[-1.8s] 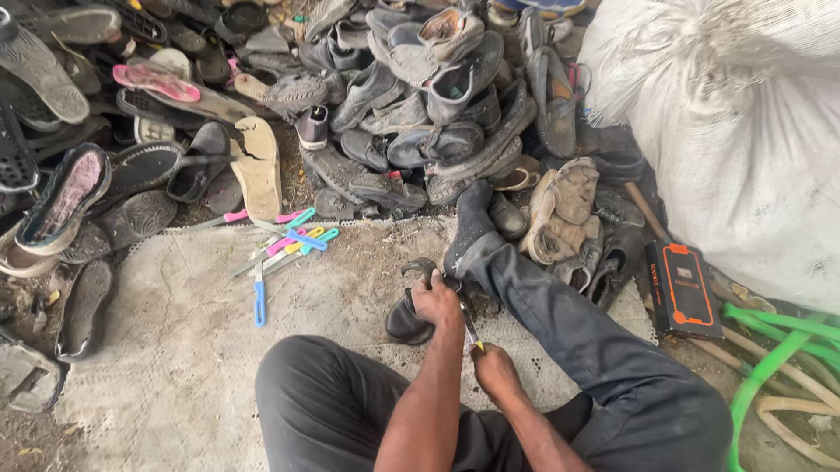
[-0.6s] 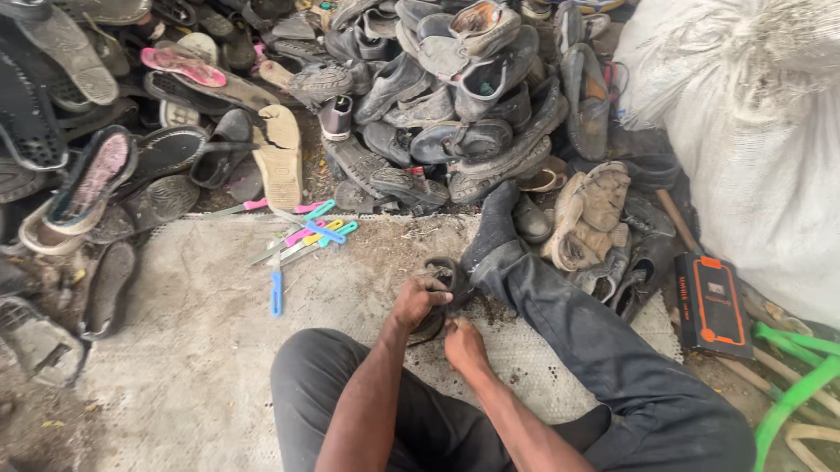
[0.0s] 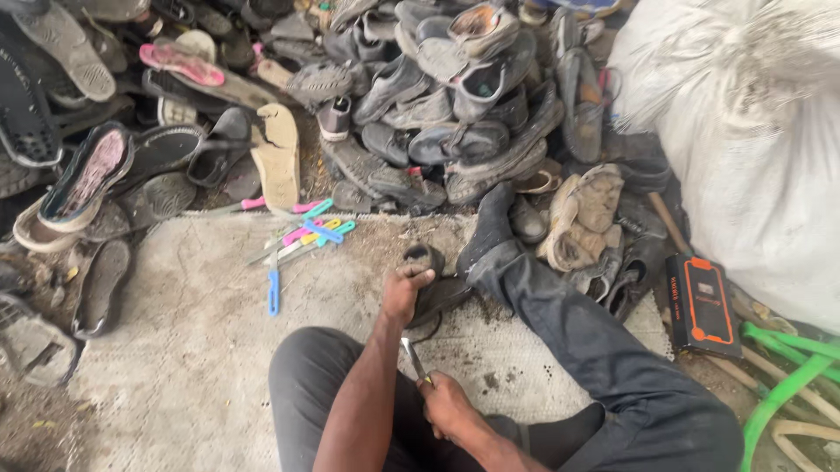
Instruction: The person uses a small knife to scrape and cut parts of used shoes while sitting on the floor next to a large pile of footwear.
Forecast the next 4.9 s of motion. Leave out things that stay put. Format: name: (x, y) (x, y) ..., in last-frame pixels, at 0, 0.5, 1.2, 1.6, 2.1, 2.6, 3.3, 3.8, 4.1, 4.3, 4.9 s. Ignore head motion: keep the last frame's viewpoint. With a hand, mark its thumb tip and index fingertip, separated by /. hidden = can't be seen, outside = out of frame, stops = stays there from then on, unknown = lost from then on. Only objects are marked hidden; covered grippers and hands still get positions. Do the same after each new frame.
yellow-handled knife: (419, 367) (473, 357) (477, 369) (468, 371) (471, 369) (496, 335) (457, 291) (455, 321) (468, 343) (460, 336) (492, 396)
small black shoe: (429, 286) (444, 291) (448, 295) (458, 296) (461, 298) (440, 312) (420, 318) (403, 328) (405, 335) (415, 343) (433, 377)
left hand: (432, 271)/(433, 270) (470, 300)/(448, 293) (467, 291)/(454, 289) (463, 286)/(449, 285) (455, 288)/(446, 293) (425, 289)/(422, 260) (440, 294)/(438, 297) (428, 292)/(423, 301) (431, 302)/(428, 310) (437, 317)/(432, 322) (425, 340)/(423, 341)
right hand: (420, 380)/(419, 392) (468, 364)/(464, 380) (474, 377)/(475, 391) (466, 377)/(466, 377) (468, 379)/(463, 380) (491, 349)/(501, 331) (472, 317)/(462, 293) (473, 342)/(458, 316) (484, 364)/(473, 343) (479, 355)/(465, 335) (506, 406)/(494, 391)

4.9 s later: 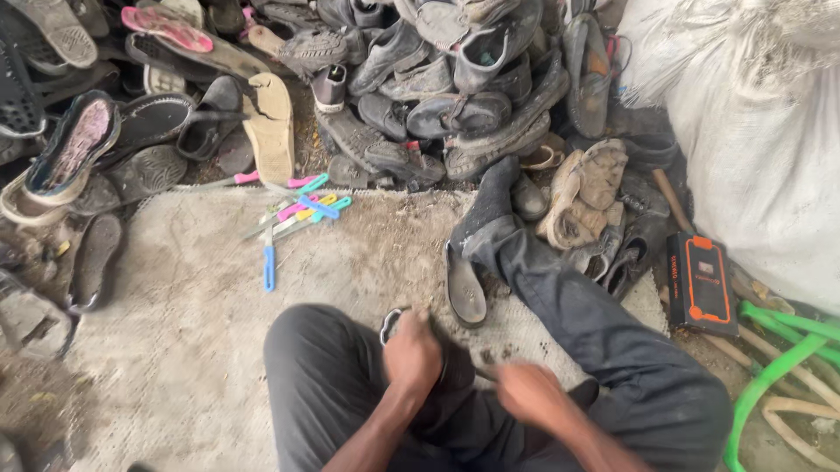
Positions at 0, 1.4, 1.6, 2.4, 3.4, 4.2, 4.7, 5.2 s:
yellow-handled knife: (488, 375) (473, 315) (504, 296) (506, 298) (455, 305) (474, 290) (458, 281) (463, 293)
small black shoe: (430, 357) (432, 304) (336, 263) hidden hidden hidden hidden hidden
dusty gray shoe: (404, 163) (404, 163) (404, 163) (404, 163) (412, 149) (450, 259) (453, 265) (441, 253)
left hand: (422, 320)/(421, 321) (434, 302)/(422, 288) (322, 261)/(321, 249) (417, 341)/(414, 334) (418, 160)/(398, 176) (427, 280)/(425, 280) (436, 279)/(430, 280) (429, 277)/(430, 281)
right hand: (502, 385)/(490, 370) (464, 332)/(467, 339) (494, 315)/(496, 326) (487, 317)/(493, 319) (453, 320)/(460, 326) (482, 310)/(479, 313) (462, 289)/(465, 290) (465, 306)/(468, 296)

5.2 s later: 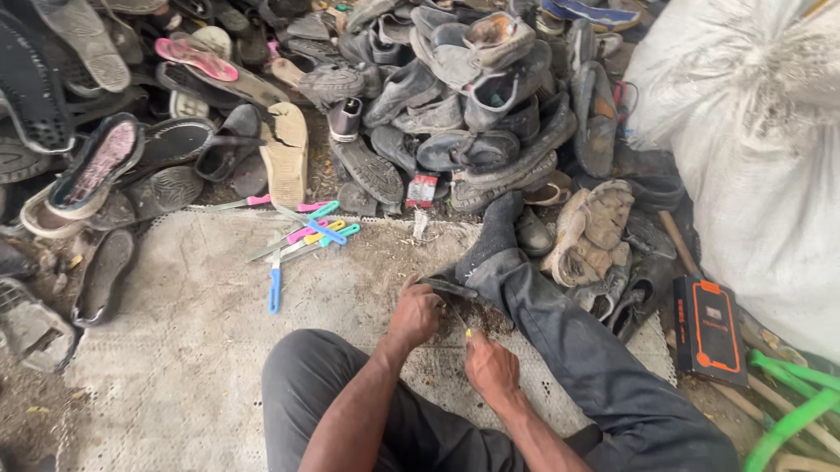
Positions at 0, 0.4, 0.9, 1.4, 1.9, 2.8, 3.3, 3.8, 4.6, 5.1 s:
yellow-handled knife: (467, 329) (453, 335) (447, 333) (443, 341) (453, 356) (473, 351) (487, 345) (483, 342) (467, 330) (455, 348)
dusty gray shoe: (448, 290) (447, 293) (445, 293) (449, 294) (455, 309) (477, 316) (469, 312) (463, 316) (457, 303) (451, 300)
left hand: (434, 312)/(435, 316) (439, 305)/(435, 302) (439, 308)/(435, 307) (452, 305)/(446, 302) (469, 307)/(470, 306) (457, 321)/(473, 307) (477, 334)/(470, 328) (472, 315)/(467, 312) (456, 301)/(449, 301) (450, 299)/(448, 296)
right hand: (469, 343)/(473, 333) (461, 344)/(453, 347) (449, 341)/(442, 347) (443, 344)/(443, 349) (451, 359)/(453, 360) (470, 358)/(474, 351) (486, 352)/(490, 354) (483, 352)/(485, 352) (471, 342)/(469, 335) (458, 363)/(455, 358)

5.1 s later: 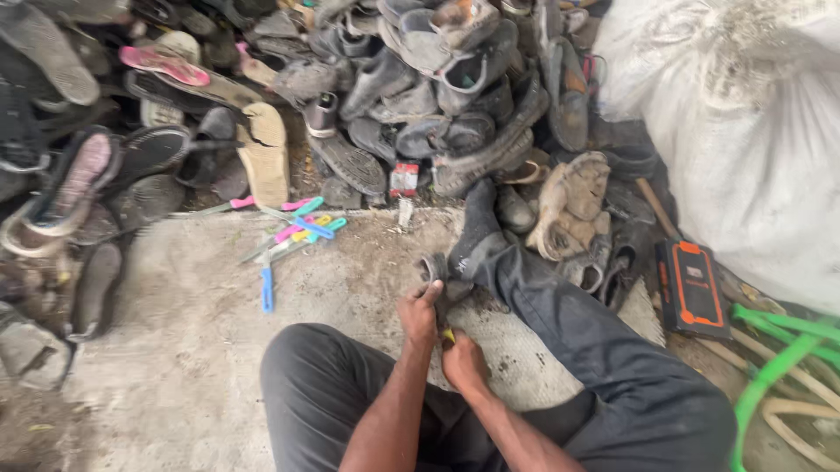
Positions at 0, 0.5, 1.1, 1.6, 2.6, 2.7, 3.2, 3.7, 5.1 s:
yellow-handled knife: (448, 333) (448, 347) (459, 342) (466, 366) (478, 305) (460, 302) (470, 331) (480, 351) (489, 328)
dusty gray shoe: (438, 286) (433, 289) (436, 290) (451, 300) (436, 297) (431, 298) (421, 322) (447, 344) (443, 289)
left hand: (438, 285)/(437, 283) (423, 320)/(434, 311) (451, 313)/(446, 306) (465, 317)/(460, 318) (448, 319)/(437, 326) (448, 319)/(435, 328) (446, 333)/(437, 351) (461, 362)/(450, 363) (450, 328)/(442, 312)
right hand: (451, 348)/(448, 343) (450, 358)/(453, 358) (457, 351)/(460, 352) (461, 366)/(462, 368) (476, 325)/(471, 306) (471, 316)/(463, 298) (488, 343)/(473, 331) (499, 362)/(489, 353) (498, 343)/(492, 326)

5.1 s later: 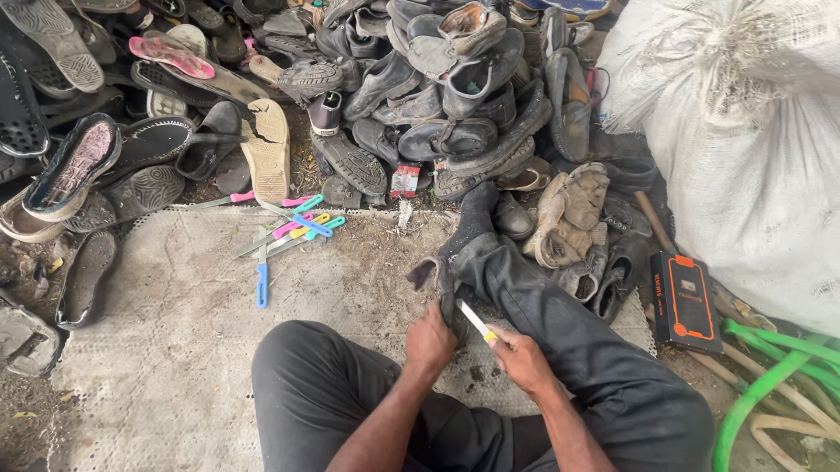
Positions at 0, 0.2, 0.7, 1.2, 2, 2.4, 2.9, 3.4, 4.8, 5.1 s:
yellow-handled knife: (482, 328) (484, 324) (467, 307) (453, 337) (444, 317) (451, 313) (456, 314) (448, 322) (431, 308) (432, 316)
worn dirty shoe sole: (458, 323) (458, 323) (458, 323) (427, 354) hidden hidden hidden hidden hidden hidden
dark gray strap shoe: (448, 139) (448, 139) (448, 139) (448, 139) (448, 139) (435, 163) (394, 258) (414, 272) (408, 271) (406, 272)
left hand: (444, 326)/(436, 309) (406, 323)/(405, 311) (234, 388)/(238, 361) (411, 345)/(407, 351) (468, 142)/(459, 145) (441, 192)/(434, 204) (397, 291)/(370, 280) (405, 298)/(404, 287) stops
right hand: (490, 343)/(485, 326) (494, 340)/(492, 323) (458, 327)/(471, 329) (439, 364)/(440, 364) (438, 328)/(448, 339) (448, 329)/(447, 332) (450, 331)/(457, 335) (452, 335)/(456, 334) (435, 317)/(436, 315) (440, 327)/(438, 321)

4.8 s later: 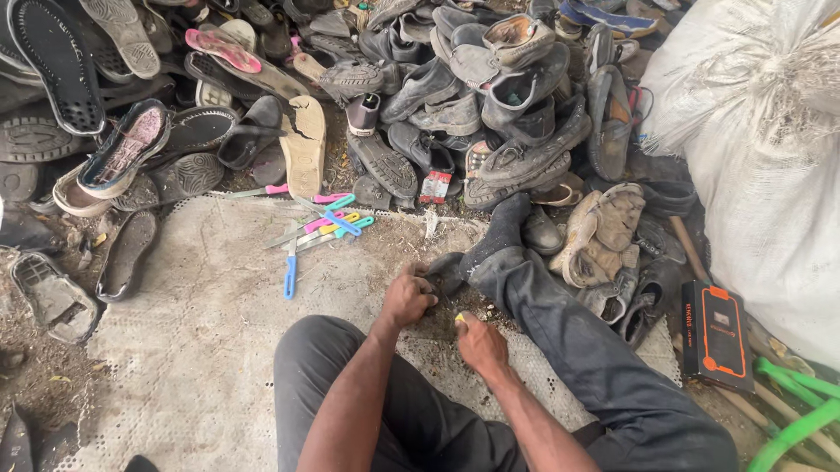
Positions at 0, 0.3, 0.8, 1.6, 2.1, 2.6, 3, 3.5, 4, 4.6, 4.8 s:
yellow-handled knife: (458, 317) (457, 325) (460, 325) (456, 320) (449, 321) (446, 330) (441, 333) (432, 341) (431, 348) (473, 388) (473, 368)
dark gray strap shoe: (438, 278) (436, 279) (434, 281) (436, 277) (437, 276) (439, 277) (440, 281) (439, 285) (440, 279) (453, 296) (451, 294)
left hand: (435, 301)/(430, 297) (432, 300)/(431, 297) (439, 306)/(437, 282) (422, 304)/(418, 286) (428, 300)/(420, 280) (428, 298)/(416, 280) (429, 299)/(417, 283) (427, 297)/(416, 277) (440, 300)/(425, 284) (462, 305)/(446, 295) (467, 307)/(449, 298)
right hand: (461, 326)/(463, 325) (465, 337)/(464, 330) (465, 336)/(460, 333) (464, 330)/(457, 327) (457, 334)/(449, 329) (451, 339)/(446, 344) (444, 343)/(442, 350) (431, 349)/(432, 352) (429, 356)/(427, 360) (467, 392)/(460, 393) (470, 373)/(466, 387)

